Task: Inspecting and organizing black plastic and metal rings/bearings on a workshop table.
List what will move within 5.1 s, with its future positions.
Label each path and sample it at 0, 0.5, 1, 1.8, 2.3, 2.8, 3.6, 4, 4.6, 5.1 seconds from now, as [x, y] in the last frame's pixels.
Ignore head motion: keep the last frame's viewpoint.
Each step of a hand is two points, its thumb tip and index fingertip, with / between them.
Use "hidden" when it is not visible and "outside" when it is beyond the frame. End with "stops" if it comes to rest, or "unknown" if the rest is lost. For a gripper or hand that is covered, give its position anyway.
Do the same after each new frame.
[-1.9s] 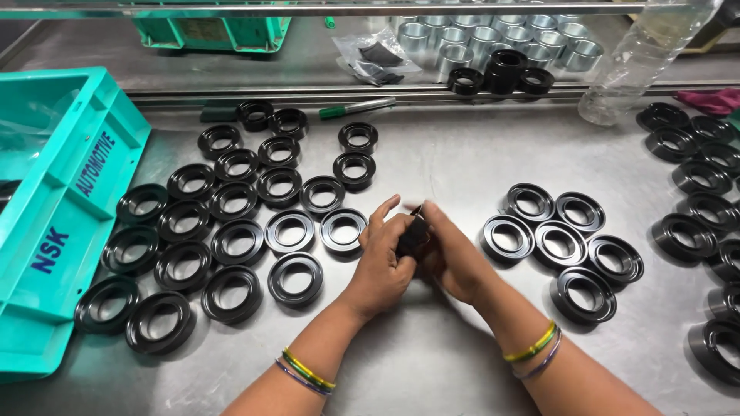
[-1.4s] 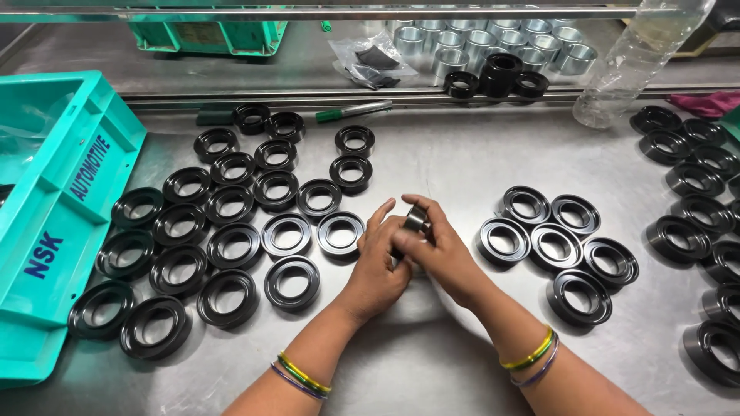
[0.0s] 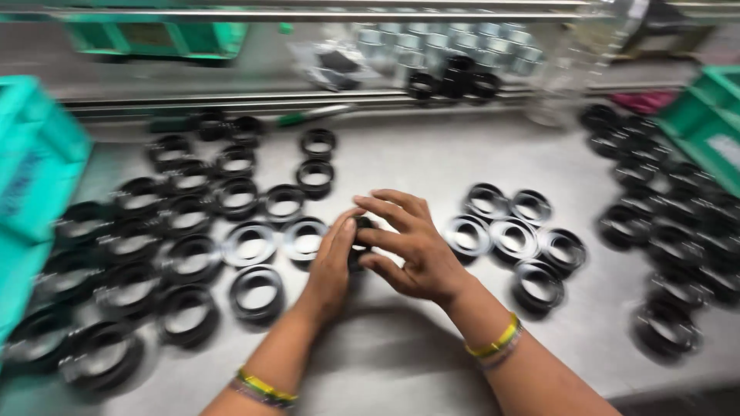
black metal ring: [360, 243] [360, 199] [336, 196] stops
black metal ring: [487, 201] [449, 197] [400, 241] [381, 234] [374, 233] [364, 228] [360, 229] [347, 228] stops
black metal ring: [466, 236] [466, 236] [466, 236] [466, 236] [466, 236] [466, 236] [432, 226] [387, 231] [389, 234] [380, 231]
left hand: [333, 213]/[377, 211] [370, 234]/[382, 205] [399, 275]/[407, 240] [379, 267]/[390, 233] [377, 254]/[381, 236] [328, 205]/[357, 207] [387, 247]/[378, 207] [384, 263]/[394, 234] [386, 263]/[387, 223] [381, 258]/[386, 224]
right hand: [371, 256]/[362, 224] [445, 210]/[448, 186] [416, 201]/[398, 212] [393, 203]/[357, 218] [403, 204]/[374, 210] [380, 231]/[389, 195] [432, 209]/[424, 194] [421, 198]/[392, 201] [407, 215]/[385, 216] [385, 227]/[376, 200]

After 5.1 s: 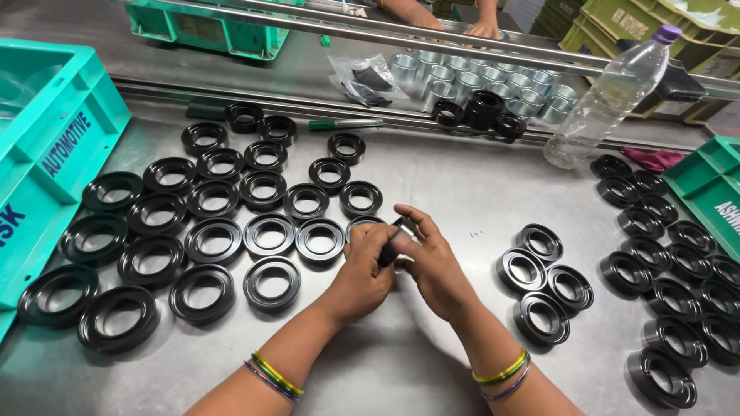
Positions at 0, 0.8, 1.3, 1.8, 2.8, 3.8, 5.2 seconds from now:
black metal ring: [397, 240] [386, 245] [366, 244] [423, 214] [372, 184] stops
black metal ring: [539, 244] [539, 244] [539, 244] [539, 244] [384, 242] [377, 240] [363, 233]
left hand: [394, 267]/[403, 234] [370, 226]/[386, 245] [330, 212]/[382, 217] [375, 228]/[391, 216] [403, 277]/[403, 227] [379, 265]/[393, 232] [330, 218]/[351, 230]
right hand: [403, 237]/[396, 210] [402, 220]/[385, 238] [373, 260]/[366, 231] [438, 241]/[422, 221] [424, 206]/[404, 211] [409, 213]/[379, 225] [388, 231]/[372, 235]

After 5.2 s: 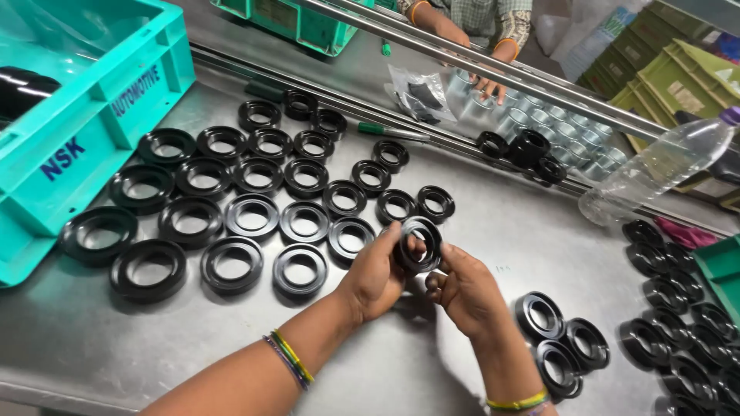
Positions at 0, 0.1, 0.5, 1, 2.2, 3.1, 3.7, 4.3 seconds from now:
black metal ring: [419, 244] [420, 255] [413, 257] [452, 246] [450, 228] [450, 228] [450, 228] [445, 239]
black metal ring: [539, 317] [539, 317] [539, 317] [539, 317] [443, 260] [437, 263] [419, 243] [363, 224]
left hand: [384, 221]/[403, 238] [407, 224]/[422, 246] [398, 220]/[426, 224] [389, 213]/[402, 212] [429, 290]/[449, 263] [432, 286]/[451, 259] [415, 236]/[424, 237] [388, 227]/[367, 228]
right hand: [438, 247]/[418, 246] [439, 238]/[424, 243] [416, 264]/[412, 242] [447, 266]/[448, 252] [460, 251]/[453, 230] [461, 245]/[437, 237] [456, 252]/[432, 249] [440, 263]/[449, 229]

